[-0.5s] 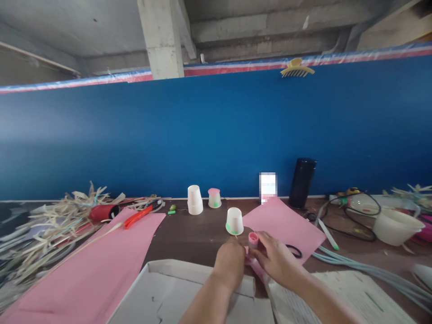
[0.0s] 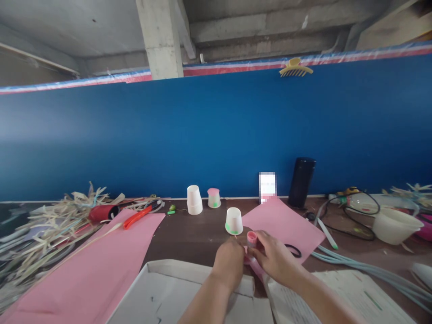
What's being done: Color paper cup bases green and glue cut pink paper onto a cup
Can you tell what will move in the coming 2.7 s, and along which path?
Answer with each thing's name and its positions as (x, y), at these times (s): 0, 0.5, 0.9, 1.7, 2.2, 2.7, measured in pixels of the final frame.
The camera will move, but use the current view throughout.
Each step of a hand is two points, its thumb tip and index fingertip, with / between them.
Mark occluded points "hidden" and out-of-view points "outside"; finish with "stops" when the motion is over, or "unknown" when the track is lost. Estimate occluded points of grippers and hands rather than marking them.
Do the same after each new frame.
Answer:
pink and white glue stick: (251, 242) (250, 240) (260, 231) (255, 236) (263, 229) (263, 233)
right hand: (254, 247)/(252, 244) (253, 245)/(251, 243) (260, 234)/(260, 233) (257, 237)/(256, 235) (263, 231)/(263, 228) (263, 234)/(265, 234)

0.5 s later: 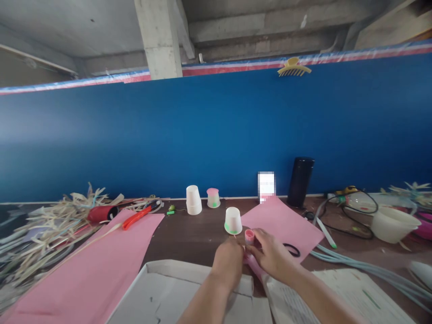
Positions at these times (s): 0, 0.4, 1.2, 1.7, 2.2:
pink and white glue stick: (249, 239) (259, 230) (254, 236) (262, 228) (262, 232)
left hand: (243, 252)/(245, 252) (237, 256)/(240, 259) unknown
right hand: (252, 245)/(250, 243) (259, 233)/(259, 232) (256, 237)/(255, 235) (262, 231)/(262, 228) (262, 234)/(264, 234)

